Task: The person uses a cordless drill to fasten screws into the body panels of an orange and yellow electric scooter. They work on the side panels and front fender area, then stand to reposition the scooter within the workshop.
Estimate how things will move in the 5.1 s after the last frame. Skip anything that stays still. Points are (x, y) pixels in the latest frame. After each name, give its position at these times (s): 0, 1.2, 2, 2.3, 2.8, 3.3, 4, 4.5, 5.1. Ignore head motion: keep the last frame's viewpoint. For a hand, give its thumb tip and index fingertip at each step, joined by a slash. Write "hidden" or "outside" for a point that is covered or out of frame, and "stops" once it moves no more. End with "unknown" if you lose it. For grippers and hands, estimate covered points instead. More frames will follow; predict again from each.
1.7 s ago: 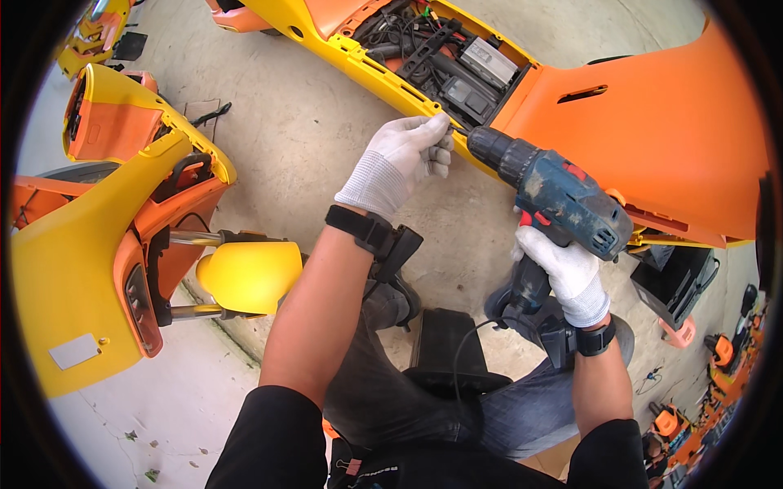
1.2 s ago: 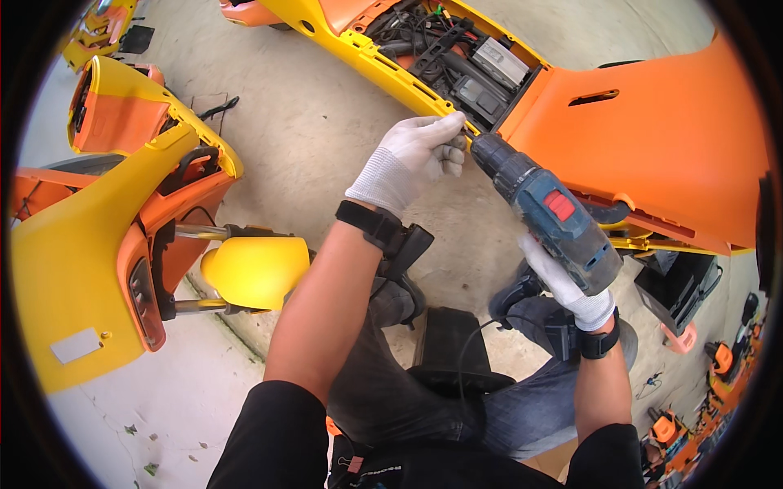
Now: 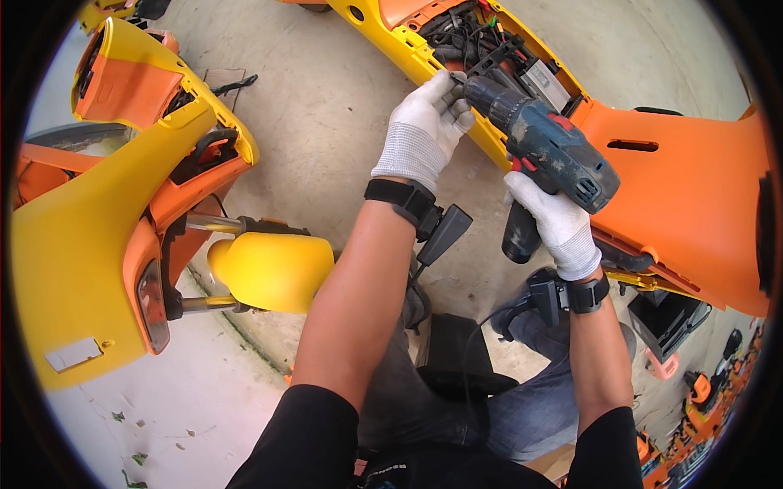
blue and black cordless drill: (551, 149) (555, 126) (518, 86) (515, 83) (511, 71) (505, 73) (487, 84) (497, 76) (498, 51)
small dark screw: (451, 77) hidden (429, 46) (428, 46) (426, 44) (425, 45) hidden hidden hidden
left hand: (436, 70)/(452, 76) (445, 88)/(420, 89) (437, 70)/(408, 68) (437, 69)/(410, 70) (429, 69)/(417, 68) (438, 67)/(407, 72) stops
right hand: (511, 178)/(514, 169) (521, 154)/(519, 139) (487, 111)/(490, 120) (485, 109)/(489, 116) (482, 101)/(486, 103) (482, 107)/(484, 93) (483, 117)/(486, 91) (486, 109)/(488, 90) (492, 83)/(491, 76)

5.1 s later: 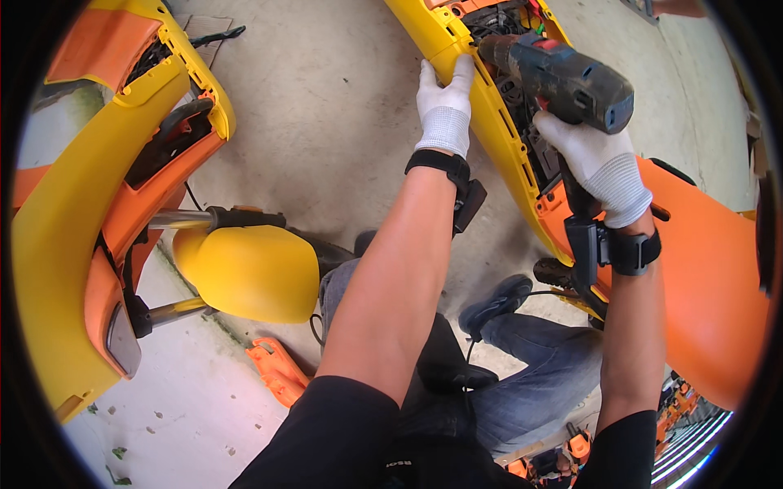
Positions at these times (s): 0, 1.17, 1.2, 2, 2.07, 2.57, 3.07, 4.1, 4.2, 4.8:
blue and black cordless drill: (560, 81) (570, 37) (571, 38) (567, 37) (568, 37) (565, 39) (560, 43) (532, 236) (491, 223) (480, 201)
left hand: (468, 57)/(427, 60) (463, 56)/(427, 61) (463, 56)/(428, 60) (463, 56)/(427, 61) (464, 56)/(428, 62) (464, 56)/(428, 59) (463, 56)/(427, 59) (364, 93)/(360, 94) (350, 97)/(345, 99) (342, 91)/(330, 82)
right hand: (543, 115)/(541, 102) (562, 80)/(567, 91) (562, 79)/(568, 89) (568, 94)/(565, 88) (565, 86)/(563, 83) (564, 79)/(565, 77) (565, 83)/(560, 67) (513, 271)/(523, 247) (480, 251)/(485, 234) (474, 217)/(480, 211)

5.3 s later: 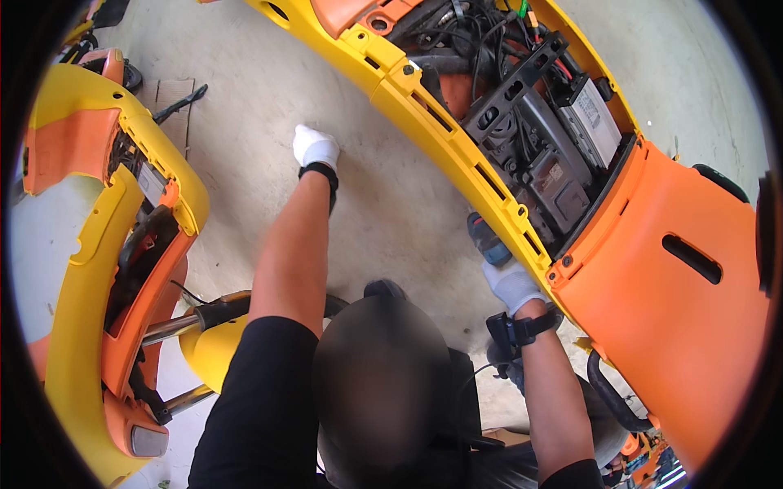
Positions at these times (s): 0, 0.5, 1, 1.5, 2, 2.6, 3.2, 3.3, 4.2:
blue and black cordless drill: (488, 240) (491, 226) (503, 247) (549, 410) (531, 419) (525, 411) (523, 417) (523, 418) (443, 426)
small dark screw: hidden hidden hidden hidden hidden (358, 347) (356, 348) (356, 350) (369, 364)
left hand: (320, 133)/(313, 135) (441, 142)/(432, 138) (484, 366)/(481, 343) (374, 352)/(382, 316) (322, 360)/(347, 336) (329, 348)/(354, 333) (321, 340)/(351, 343) (320, 341)/(349, 345) (349, 361)/(373, 357)
right hand: (491, 252)/(496, 227) (495, 249)/(502, 236) (489, 264)/(491, 252) (497, 431)/(506, 400) (481, 445)/(479, 410) (471, 438)/(469, 407) (464, 442)/(470, 416) (464, 442)/(469, 417) (456, 426)/(457, 410)

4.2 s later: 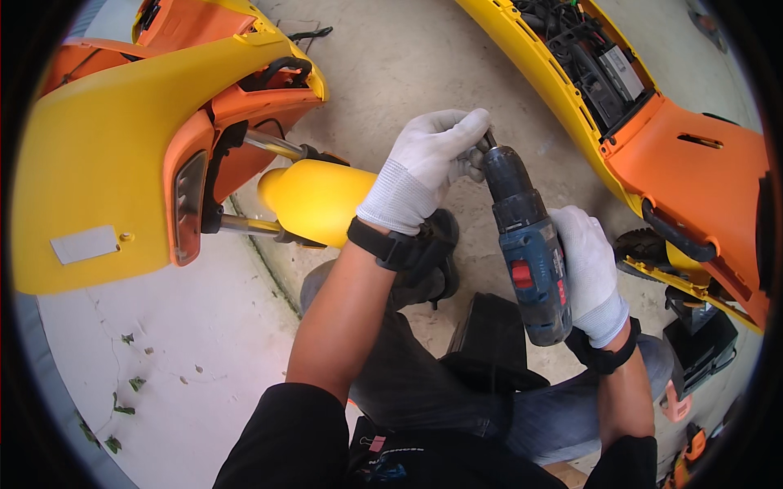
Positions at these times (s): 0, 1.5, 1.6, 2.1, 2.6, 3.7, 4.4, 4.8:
blue and black cordless drill: (529, 251) (479, 235) (476, 240) (468, 226) (464, 229) (453, 209) (454, 217) (457, 217)
small dark screw: (487, 131) (405, 114) (407, 113) (399, 118) (391, 122) (395, 116) (400, 118) (402, 117)
left hand: (479, 110)/(489, 128) (392, 103)/(416, 122) (393, 103)/(417, 122) (390, 81)/(412, 93) (376, 109)/(395, 117) (382, 102)/(405, 113) (386, 105)/(409, 111) (388, 105)/(411, 114)
right hand: (538, 259)/(545, 217) (500, 236)/(493, 182) (501, 237)/(493, 183) (490, 229)/(491, 181) (494, 217)/(493, 201) (489, 220)/(483, 179) (502, 222)/(487, 183) (501, 221)/(487, 182)

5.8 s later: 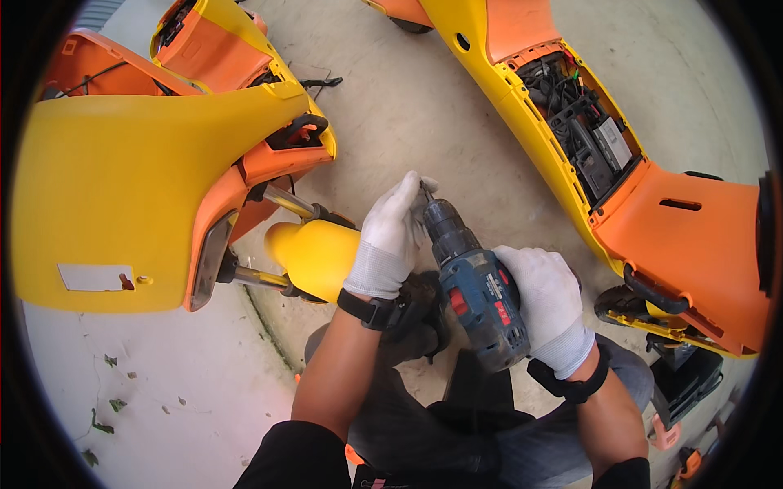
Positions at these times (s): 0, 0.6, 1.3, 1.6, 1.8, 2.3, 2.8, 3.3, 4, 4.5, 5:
blue and black cordless drill: (475, 291) (485, 258) (470, 227) (473, 227) (474, 219) stops
left hand: (412, 177)/(432, 186) (354, 180)/(367, 184) (325, 230)/(321, 230) (314, 225)/(314, 229) (314, 228)/(313, 230) (315, 231)/(315, 231) (316, 232)/(316, 232) (313, 233)/(312, 232) (317, 238)/(317, 233) (320, 238)/(318, 233) (318, 229)/(315, 230)
right hand: (506, 288)/(497, 256) (500, 270)/(501, 238) (491, 229)/(490, 218) (490, 239)/(491, 223) (413, 186)/(419, 183) (326, 144)/(337, 146) (322, 148)/(333, 147) (317, 144)/(333, 139) (321, 142)/(331, 133) (321, 144)/(328, 129) (321, 149)/(329, 133)

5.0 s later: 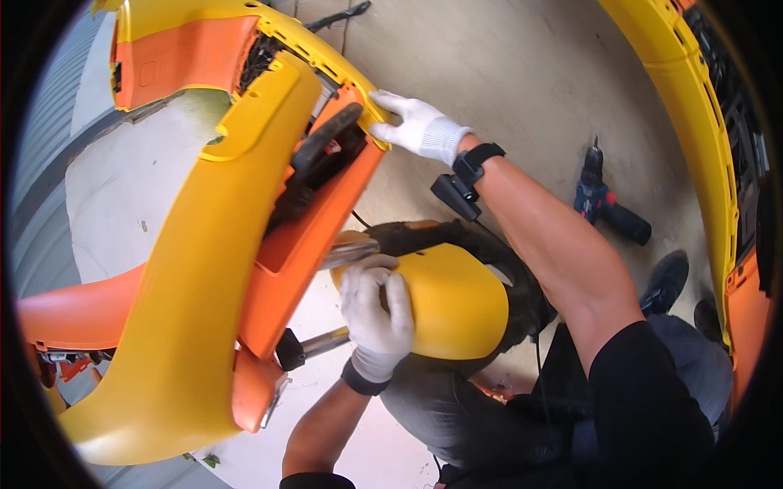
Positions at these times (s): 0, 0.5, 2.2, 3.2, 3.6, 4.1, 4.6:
blue and black cordless drill: (595, 198) (595, 198) (595, 198) (595, 198) (594, 202) (591, 214) hidden
left hand: (393, 276)/(390, 279) (394, 271)/(393, 275) (388, 276)/(388, 276) (380, 271)/(386, 269) (383, 263)/(384, 258) (379, 257)/(376, 255) (392, 288)/(389, 276)
right hand: (372, 127)/(376, 92) (365, 126)/(371, 95) (378, 137)/(390, 110) (569, 141)/(575, 126) (605, 210)/(609, 179) (598, 227)/(614, 202) (617, 457)/(644, 426)

